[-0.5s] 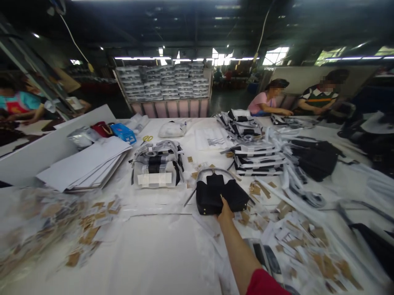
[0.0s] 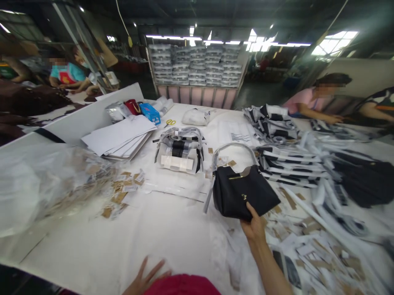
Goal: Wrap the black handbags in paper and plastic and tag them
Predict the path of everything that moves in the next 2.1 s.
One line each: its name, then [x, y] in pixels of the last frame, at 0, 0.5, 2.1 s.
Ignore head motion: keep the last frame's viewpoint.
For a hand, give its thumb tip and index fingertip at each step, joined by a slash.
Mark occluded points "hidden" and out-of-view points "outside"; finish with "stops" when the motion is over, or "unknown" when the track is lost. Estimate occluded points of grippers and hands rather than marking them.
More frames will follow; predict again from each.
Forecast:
black handbag with gold clasp: [243, 192] [180, 244] [150, 239]
right hand: [246, 204]/[250, 199] [194, 252]/[192, 245] [143, 276]/[147, 276]

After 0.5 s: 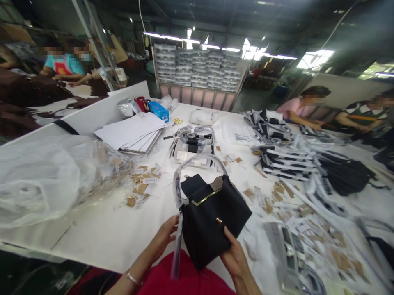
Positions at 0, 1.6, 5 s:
black handbag with gold clasp: [212, 220] [179, 221] [187, 227]
right hand: [224, 226]/[220, 222] [183, 247]/[183, 249] outside

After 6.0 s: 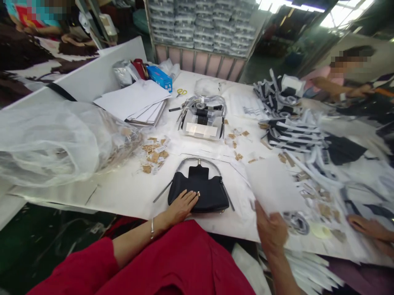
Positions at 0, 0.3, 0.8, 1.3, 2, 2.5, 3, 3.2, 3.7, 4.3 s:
translucent white wrapping sheet: [272, 187] [206, 177] [202, 182] [197, 184] [201, 186] stops
left hand: [191, 213]/[199, 199] [193, 194]/[193, 193] [200, 195]/[199, 197] [192, 204]/[196, 204] [192, 199]/[193, 201] [191, 199]/[192, 200] [190, 197]/[191, 199] [191, 199]/[194, 198] [192, 201]/[194, 202] [190, 202]/[198, 200]
right hand: [257, 206]/[257, 210] [209, 186]/[207, 184] [205, 190]/[204, 190] [206, 198]/[202, 194] [203, 205]/[199, 194] [198, 205]/[198, 192] [201, 198]/[199, 196] [203, 199]/[199, 194] [206, 201]/[198, 194] [206, 202]/[199, 197]

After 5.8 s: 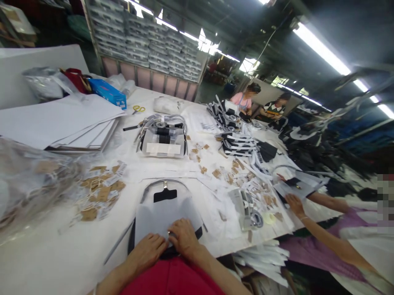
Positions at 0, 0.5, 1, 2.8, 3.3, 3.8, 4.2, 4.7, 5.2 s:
left hand: [161, 248]/[165, 247] [160, 248]/[168, 231] [161, 239]/[170, 224] unknown
right hand: [169, 239]/[167, 232] [166, 252]/[167, 226] [166, 249]/[166, 225] unknown

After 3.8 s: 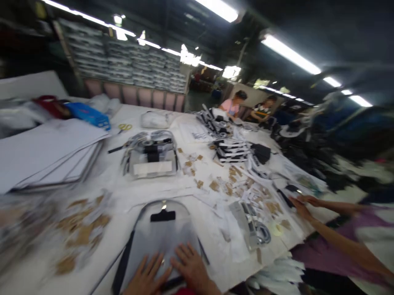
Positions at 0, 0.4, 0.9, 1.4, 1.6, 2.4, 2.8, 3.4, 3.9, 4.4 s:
translucent white wrapping sheet: [163, 244] [169, 242] [169, 246] [168, 249] [169, 249] [169, 255] [171, 255] [176, 252] [177, 257] [177, 257]
right hand: [177, 266]/[172, 259] [166, 259]/[163, 243] [163, 260]/[158, 245] [165, 245]/[164, 230] [164, 248]/[166, 228] [163, 245]/[166, 234] [161, 244]/[170, 238] [161, 205]/[164, 204] [165, 237]/[160, 241] [168, 255]/[162, 261]

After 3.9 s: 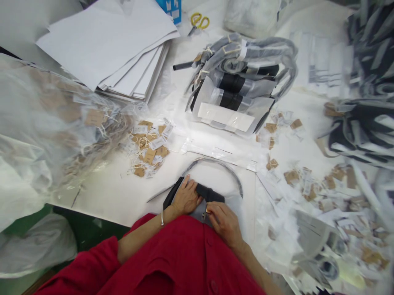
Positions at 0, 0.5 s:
left hand: [203, 197]/[198, 191] [191, 198]/[197, 185]
right hand: [213, 211]/[207, 210] [209, 222]/[203, 220]

